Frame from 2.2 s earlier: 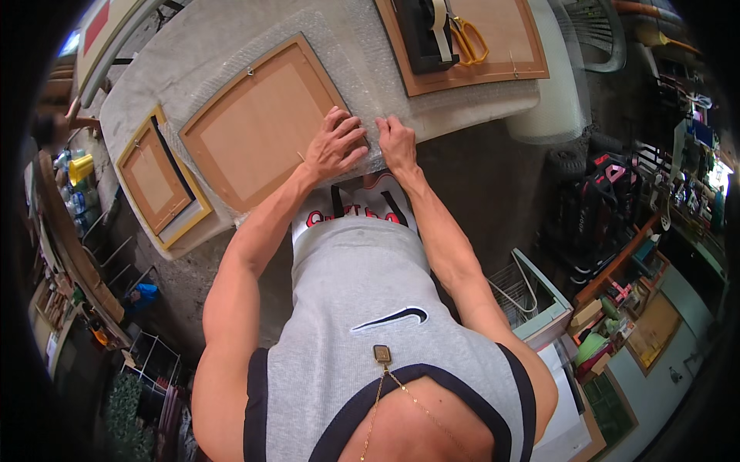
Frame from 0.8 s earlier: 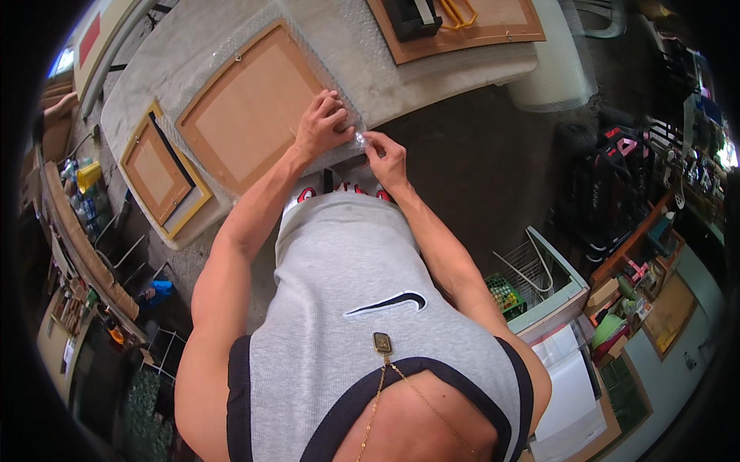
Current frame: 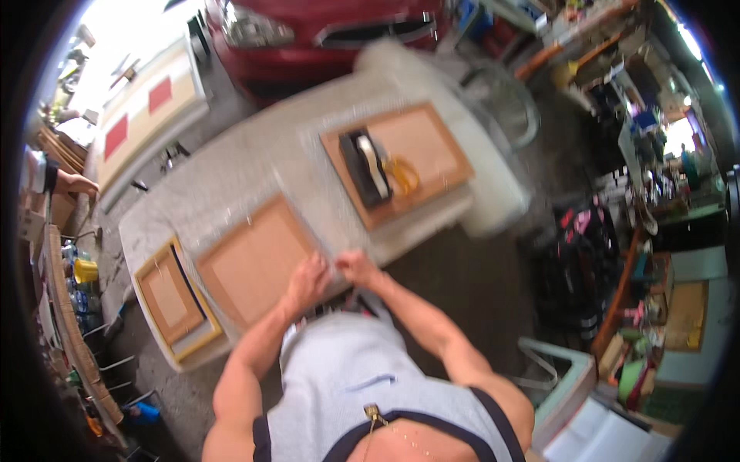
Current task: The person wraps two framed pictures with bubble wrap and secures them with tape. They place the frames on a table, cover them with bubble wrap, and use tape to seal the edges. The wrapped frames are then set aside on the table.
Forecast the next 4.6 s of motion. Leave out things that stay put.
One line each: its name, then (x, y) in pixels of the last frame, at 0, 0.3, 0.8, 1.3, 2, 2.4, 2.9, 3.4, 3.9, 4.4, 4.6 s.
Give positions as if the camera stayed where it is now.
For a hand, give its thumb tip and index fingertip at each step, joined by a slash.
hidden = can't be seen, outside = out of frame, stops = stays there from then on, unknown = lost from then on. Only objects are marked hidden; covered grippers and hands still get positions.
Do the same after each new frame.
small piece of tape: hidden hidden hidden hidden (385, 196) (377, 219) (339, 258) (346, 252) (347, 291) (344, 296) (343, 299)
left hand: (327, 279)/(324, 273) (334, 267)/(328, 266) (331, 262)/(327, 262) (329, 263)/(324, 264) (332, 259)/(325, 259) (331, 259)/(324, 256) (333, 259)/(322, 255) (333, 259)/(325, 256) (335, 300)/(327, 296) stops
right hand: (339, 269)/(335, 265) (335, 260)/(335, 248) (333, 258)/(334, 255) (381, 209)/(383, 210) (384, 193)/(382, 198) (376, 225)/(375, 222) (336, 262)/(339, 260) (341, 256)/(344, 258) (340, 295)/(342, 299) (347, 288)/(345, 292) (346, 289)/(343, 296)

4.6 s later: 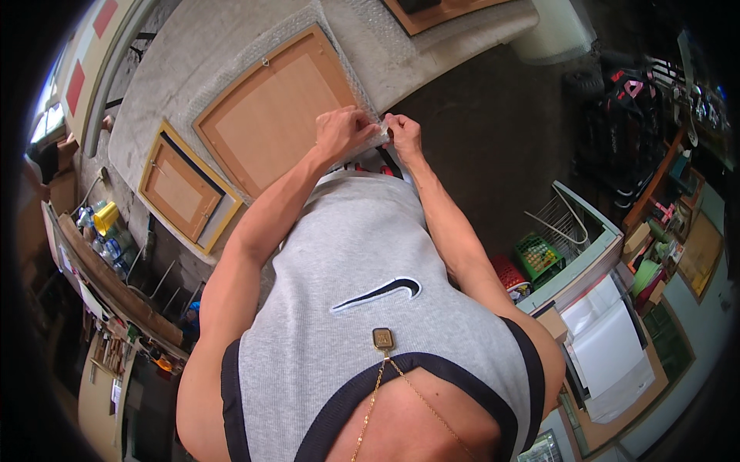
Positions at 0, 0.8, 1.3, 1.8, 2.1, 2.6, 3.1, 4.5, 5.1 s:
bubble-wrapped picture frame: (277, 110) (279, 113) (288, 108) (276, 74) (291, 83) (293, 93) (291, 90) (291, 84) (298, 88)
left hand: (377, 130)/(363, 127) (352, 110)/(348, 106) (234, 70)/(228, 73) (210, 114)/(212, 120) (294, 153)/(293, 150) (341, 146)/(332, 152) (288, 189)/(287, 190) (306, 171)/(316, 173) (291, 164)/(297, 171)
right hand: (387, 116)/(383, 124) (377, 136)/(366, 137) (351, 147)/(344, 148) (331, 18)/outside (266, 18)/(267, 6) (249, 103)/(228, 89) (303, 171)/(283, 172) (294, 169)/(285, 170) (308, 167)/(298, 170)

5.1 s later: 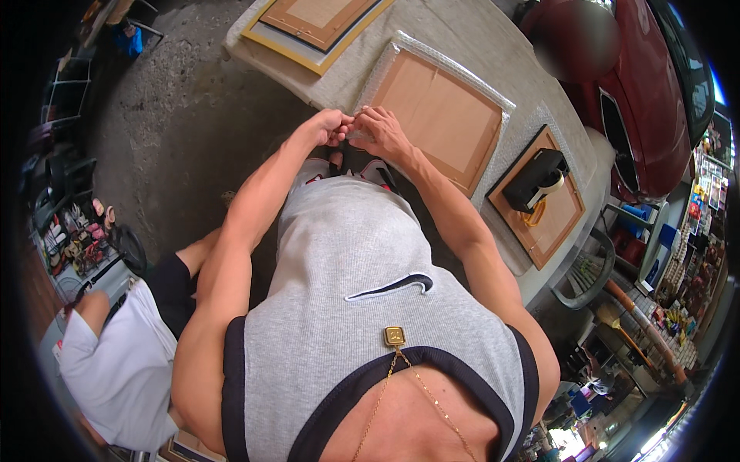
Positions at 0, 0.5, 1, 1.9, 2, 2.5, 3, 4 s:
bubble-wrapped picture frame: (436, 120) (435, 121) (428, 120) (410, 111) (411, 110) (429, 122) (433, 113) (438, 116)
small piece of tape: hidden hidden hidden (504, 201) (494, 192) (415, 136) (343, 129) hidden
left hand: (352, 117)/(350, 126) (351, 128)/(342, 130) (339, 117)/(334, 123) (319, 113)/(322, 115) (320, 112)/(324, 114) (340, 120)/(340, 123) (345, 128)/(343, 129) (347, 130)/(353, 135)
right hand: (361, 137)/(358, 128) (359, 127)/(359, 125) (396, 129)/(402, 126) (502, 201)/(499, 205) (500, 203)/(499, 207) (416, 149)/(419, 146) (353, 132)/(350, 128) (349, 132)/(338, 117)

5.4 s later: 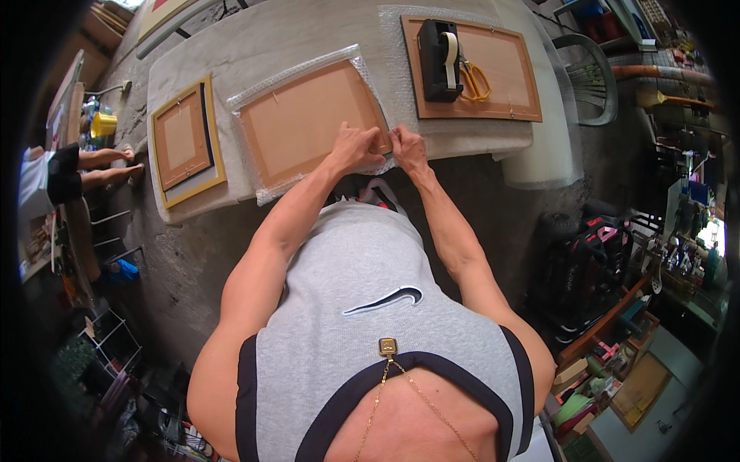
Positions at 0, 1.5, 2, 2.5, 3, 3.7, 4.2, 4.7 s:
small piece of tape: hidden hidden hidden hidden hidden hidden (458, 95) (435, 123)
left hand: (382, 159)/(373, 143) (387, 156)/(381, 139) (382, 155)/(381, 139) (379, 148)/(378, 141) (384, 143)/(380, 138) (365, 169)/(362, 163) stops
right hand: (390, 133)/(394, 134) (389, 169)/(405, 160) (399, 166)/(397, 159) (393, 143)/(392, 136) (392, 140)/(409, 118) (451, 96)/(459, 102) (465, 88)/(457, 87) (432, 128)/(439, 130)

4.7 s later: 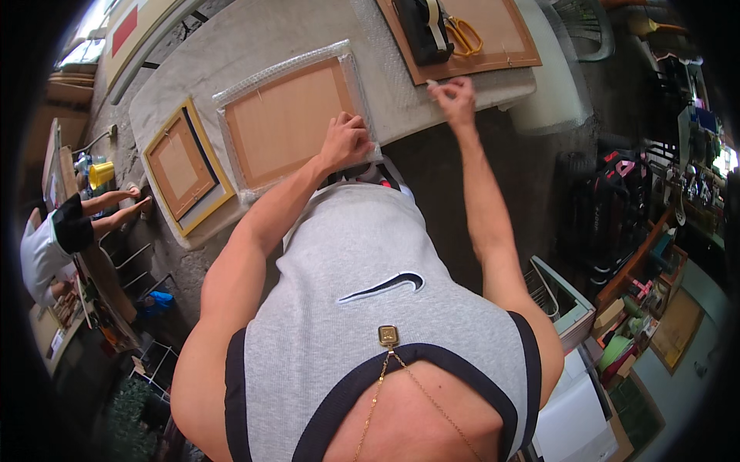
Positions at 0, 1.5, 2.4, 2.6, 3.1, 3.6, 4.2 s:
bubble-wrapped picture frame: (293, 122) (292, 127) (295, 116) (297, 111) (295, 107) (237, 60) (269, 86)
small piece of tape: (432, 85) (374, 164) hidden hidden hidden hidden hidden
left hand: (370, 148)/(365, 143) (370, 159)/(363, 152) (251, 141)/(233, 143) (240, 153)/(240, 164) (242, 171)/(266, 181) (169, 109)/(197, 88) (232, 112)/(244, 113)
right hand: (431, 92)/(439, 91) (372, 154)/(362, 154) (371, 135)/(365, 139) (377, 115)/(371, 123) (388, 107)/(375, 91) (317, 67)/(315, 52) (295, 131)/(276, 124)

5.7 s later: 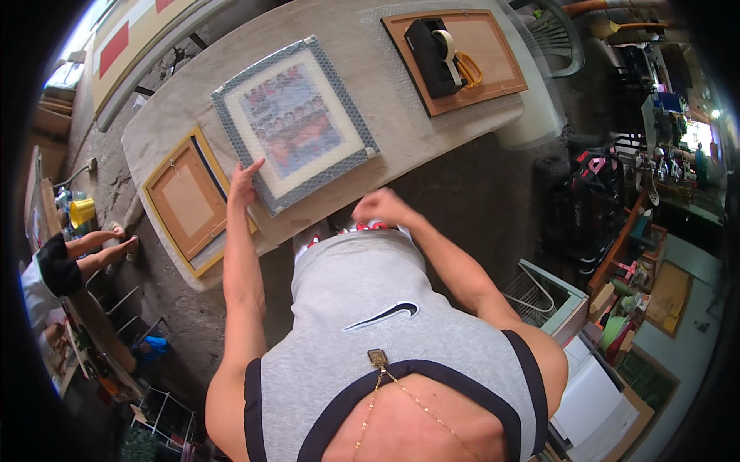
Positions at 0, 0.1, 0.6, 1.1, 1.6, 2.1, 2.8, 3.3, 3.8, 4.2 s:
bubble-wrapped picture frame: (294, 121) (292, 123) (251, 166) (195, 287) (159, 263) (228, 94) (495, 92) (551, 119) (554, 111) (546, 93)
large brown wooden picture frame: (458, 59) (458, 59) (458, 59) (458, 59) (458, 59) (458, 59) (458, 59) (459, 65) (426, 76) (370, 108)
black tape dispenser: (435, 57) (435, 57) (432, 62) (338, 69) (239, 157) (239, 159) stops
yellow-handled scissors: (465, 67) (465, 67) (465, 67) (465, 67) (465, 67) (465, 67) (465, 67) (439, 69) (404, 84) (345, 125)
clear bubble wrap sheet: (391, 69) (391, 69) (391, 69) (391, 69) (391, 69) (391, 69) (390, 61) (372, 73) (324, 94) (266, 151)
left hand: (262, 158)/(259, 156) (264, 160)/(262, 156) (248, 237)/(244, 216) (228, 338)/(222, 325) (189, 327)/(182, 303) (219, 165)/(221, 148) (403, 69)/(388, 76) (376, 84)/(372, 96) (328, 110)/(328, 122) (274, 164)/(275, 174)
right hand: (362, 208)/(360, 208) (409, 147)/(414, 144) (430, 90)/(452, 79) (353, 96)/(369, 82) (252, 199)/(267, 171) (338, 165)/(345, 148) (536, 140)/(531, 121) (552, 156)/(536, 145) (557, 152)/(544, 141) (564, 134)/(554, 126)

